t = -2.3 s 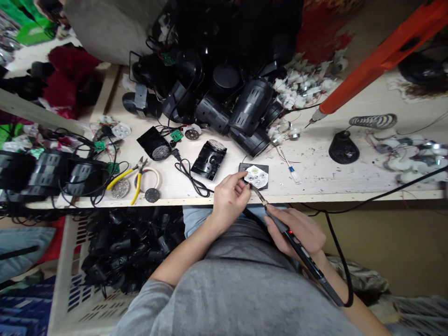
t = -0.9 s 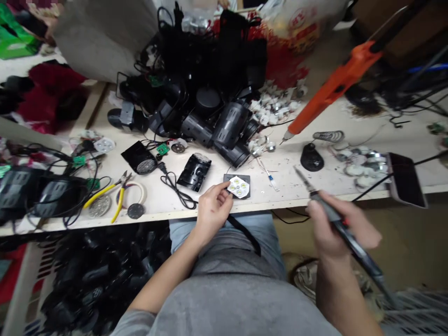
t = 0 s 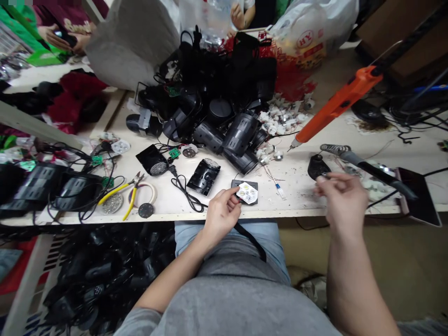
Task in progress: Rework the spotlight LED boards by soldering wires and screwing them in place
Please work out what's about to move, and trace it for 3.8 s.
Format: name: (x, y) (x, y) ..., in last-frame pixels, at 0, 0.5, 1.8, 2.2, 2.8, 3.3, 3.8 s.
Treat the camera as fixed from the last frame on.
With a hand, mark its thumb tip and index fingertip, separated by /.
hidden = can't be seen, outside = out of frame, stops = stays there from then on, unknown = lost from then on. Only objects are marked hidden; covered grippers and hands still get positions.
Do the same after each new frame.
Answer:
orange electric screwdriver: (337, 105) (337, 105) (337, 105) (337, 105) (331, 105) (364, 156) (391, 178)
round black lens plate: (146, 210) (146, 210) (141, 215) (186, 195) (209, 204) (217, 195) (214, 195)
left hand: (237, 204)/(241, 188) (236, 205)/(240, 194) (149, 213)/(140, 211) (193, 197)/(183, 185) (217, 209)/(210, 194) (222, 202)/(219, 189) (213, 194)/(219, 189)
right hand: (313, 175)/(323, 175) (249, 200)/(247, 184) (250, 211)/(250, 189) (309, 180)/(315, 173) (295, 119)/(316, 107) (304, 166)/(314, 157) (336, 179)/(347, 173)

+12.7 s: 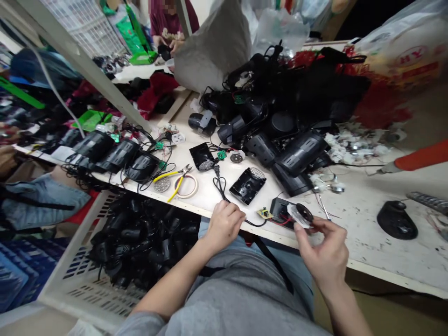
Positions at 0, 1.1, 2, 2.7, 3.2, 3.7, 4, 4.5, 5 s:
white LED board with motor: (298, 217) (291, 213) (292, 209) (293, 207) (258, 176) (253, 181) (257, 181) (250, 186) (248, 187)
black half-shell housing: (247, 186) (247, 186) (247, 186) (247, 186) (247, 186) (249, 189) (247, 186) (243, 194) (241, 193)
small green and yellow driver board: (265, 214) (262, 214) (263, 209) (265, 208) (256, 202) (255, 200) (262, 203) (257, 207) (257, 205)
left hand: (243, 216)/(243, 217) (197, 228)/(197, 228) (142, 195)/(133, 198) (186, 168)/(186, 170) (243, 208)/(251, 209) (256, 207)/(241, 176) (252, 201)/(241, 177) (244, 206)/(235, 181) (244, 204)/(234, 179)
right hand: (294, 223)/(310, 221) (295, 219)/(304, 224) (301, 219)/(302, 222) (301, 211)/(305, 217) (263, 183)/(269, 185) (256, 184)/(265, 185) (260, 183)/(272, 184) (254, 188)/(264, 190) (251, 187)/(261, 191)

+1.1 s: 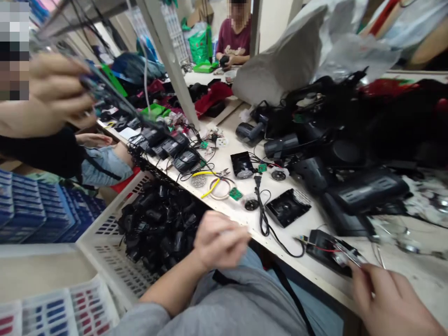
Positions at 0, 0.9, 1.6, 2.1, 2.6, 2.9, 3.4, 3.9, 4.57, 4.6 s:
white LED board with motor: (344, 254) (345, 250) (350, 248) (310, 200) (298, 204) (303, 205) (295, 208) stops
small green and yellow driver board: (302, 242) (304, 237) (310, 238) (301, 227) (297, 225) (305, 231) (300, 233) stops
left hand: (244, 232)/(248, 233) (187, 184)/(179, 184) (236, 171)/(235, 172) (287, 229)/(293, 233) (295, 232)/(286, 194) (291, 225)/(285, 195) (284, 226)/(283, 198) stops
right hand: (352, 264)/(360, 273) (358, 266)/(357, 270) (363, 257)/(367, 266) (316, 210)/(322, 214) (304, 208)/(313, 212) (309, 208)/(322, 213) (301, 211)/(311, 217) (298, 209)/(307, 217) stops

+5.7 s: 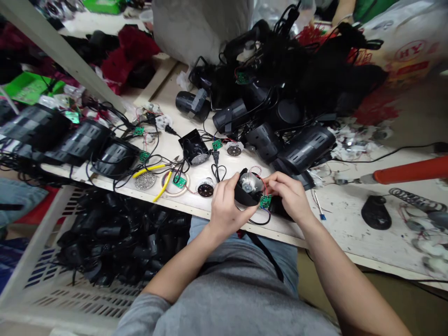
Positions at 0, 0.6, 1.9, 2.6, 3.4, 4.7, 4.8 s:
black half-shell housing: (247, 190) (251, 193) (255, 187) (250, 183) (250, 181) (250, 177) (250, 177)
small green and yellow driver board: (265, 201) (268, 198) hidden (265, 193) (255, 197) (249, 192) (248, 192)
left hand: (257, 198)/(241, 173) (261, 202)/(245, 181) (259, 205)/(253, 180) (252, 199)/(245, 177) (247, 198)/(247, 176) (246, 194)/(243, 190) (246, 194)/(244, 190)
right hand: (265, 179)/(262, 185) (265, 184)/(261, 183) (266, 188)/(260, 187) (272, 194)/(274, 181) (263, 197)/(252, 195) (258, 206)/(266, 192) (254, 210)/(261, 196)

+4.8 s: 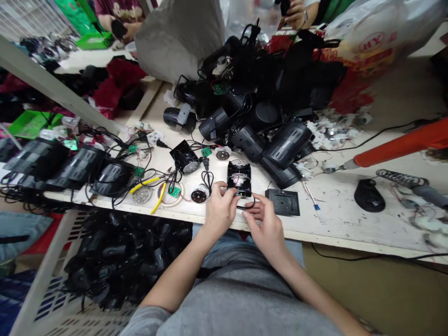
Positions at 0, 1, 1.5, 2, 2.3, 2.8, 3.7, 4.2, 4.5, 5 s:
white LED board with motor: (239, 178) (239, 178) (238, 177) (237, 178) (238, 179) (232, 175) (232, 172) (233, 174) (233, 175) (241, 178)
black half-shell housing: (239, 178) (239, 178) (238, 177) (237, 178) (237, 178) (232, 174) (231, 171) (233, 173) (233, 174) (240, 179)
small green and yellow driver board: (241, 193) (246, 192) (249, 192) (247, 190) (246, 191) (242, 187) (239, 182) (238, 188) (238, 188) (242, 193)
right hand: (248, 210)/(253, 195) (255, 195)/(252, 189) (261, 187)/(255, 182) (257, 190)/(253, 188) (259, 193)/(254, 191) (245, 185)/(245, 186) (250, 184)/(245, 187) (246, 191)/(242, 191) (244, 191)/(241, 193) (259, 190)/(257, 187)

